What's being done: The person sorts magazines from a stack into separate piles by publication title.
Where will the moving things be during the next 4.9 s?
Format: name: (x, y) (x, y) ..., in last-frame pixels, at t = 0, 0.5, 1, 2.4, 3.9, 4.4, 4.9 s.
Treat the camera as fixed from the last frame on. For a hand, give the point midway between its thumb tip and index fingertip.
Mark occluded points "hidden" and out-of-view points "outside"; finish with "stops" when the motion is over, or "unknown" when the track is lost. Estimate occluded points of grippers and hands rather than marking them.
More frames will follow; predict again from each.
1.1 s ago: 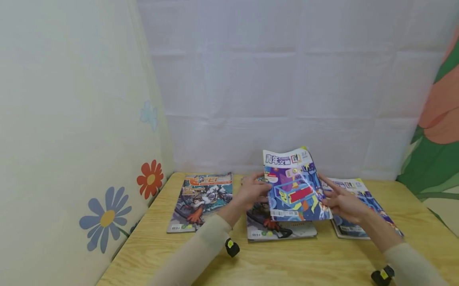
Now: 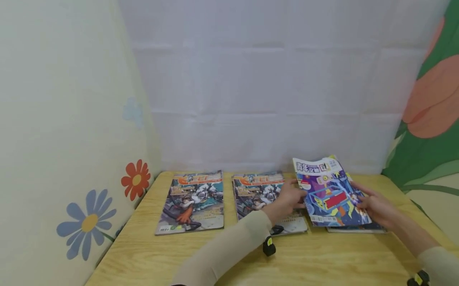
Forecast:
purple illustrated magazine: (330, 192) (342, 195) (348, 198) stops
left hand: (287, 185) (301, 193) (307, 195) (299, 184) (227, 185) (223, 186) (222, 188)
right hand: (335, 191) (349, 193) (356, 197) (355, 189) (291, 182) (287, 197) (285, 197)

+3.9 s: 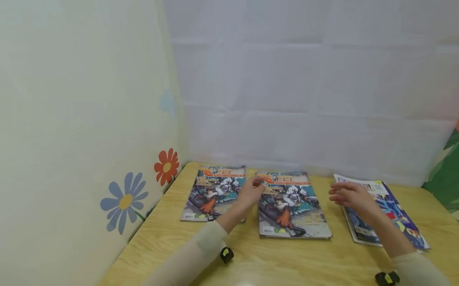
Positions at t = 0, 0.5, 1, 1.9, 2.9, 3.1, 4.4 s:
comic magazine with orange title: (290, 203) (290, 203) (291, 203) (296, 207) (294, 204) (287, 200) (232, 188)
left hand: (249, 181) (245, 182) (244, 184) (250, 195) (246, 194) (241, 191) (191, 178)
right hand: (316, 185) (311, 200) (308, 200) (307, 203) (306, 201) (300, 197) (246, 186)

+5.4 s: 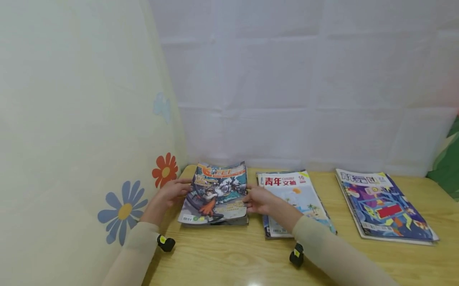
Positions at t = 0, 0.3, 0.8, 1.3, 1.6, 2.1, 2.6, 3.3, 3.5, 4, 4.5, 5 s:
white and light blue magazine with red title: (293, 202) (293, 202) (293, 202) (293, 202) (293, 202) (293, 202) (293, 202) (293, 202) (294, 202) (295, 202) (299, 201) (299, 193)
left hand: (178, 183) (180, 184) (180, 187) (179, 181) (188, 181) (213, 182) (240, 188) (248, 191) (251, 191) (247, 188) (263, 195) (263, 189)
right hand: (229, 192) (231, 193) (231, 196) (242, 190) (247, 189) (264, 185) (286, 186) (301, 196) (302, 199) stops

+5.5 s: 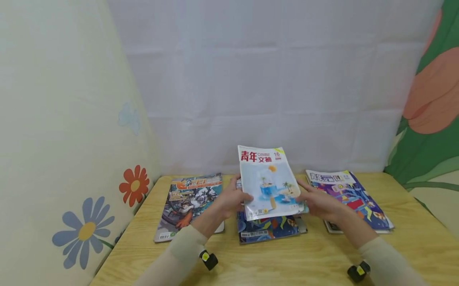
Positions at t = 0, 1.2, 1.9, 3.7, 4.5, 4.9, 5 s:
white and light blue magazine with red title: (270, 182) (327, 189) (345, 194) stops
left hand: (234, 184) (290, 190) (310, 198) (292, 186) (245, 191) (229, 191) (227, 193)
right hand: (280, 187) (339, 199) (359, 203) (337, 189) (283, 190) (273, 197) (272, 199)

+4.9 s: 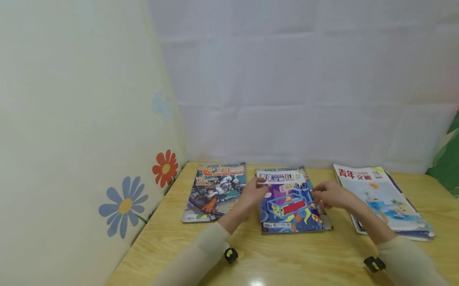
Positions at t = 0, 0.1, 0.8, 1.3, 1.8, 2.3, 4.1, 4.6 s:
purple illustrated magazine: (288, 200) (288, 200) (289, 200) (289, 200) (287, 188) (295, 178) (381, 191) (382, 197)
left hand: (252, 183) (250, 184) (249, 185) (254, 192) (256, 187) (261, 180) (341, 195) (343, 199)
right hand: (297, 192) (296, 194) (296, 195) (298, 195) (297, 189) (303, 182) (392, 201) (392, 205)

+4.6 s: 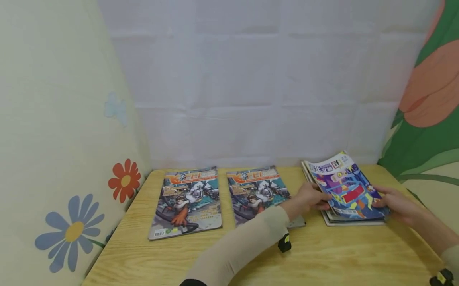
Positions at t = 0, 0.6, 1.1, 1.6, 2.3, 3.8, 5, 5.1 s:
comic magazine with orange title: (262, 197) (262, 197) (262, 197) (262, 197) (262, 197) (265, 198) (256, 174) (251, 173)
left hand: (314, 193) (313, 196) (304, 195) (289, 189) (258, 188) (222, 196) (218, 165) (214, 164)

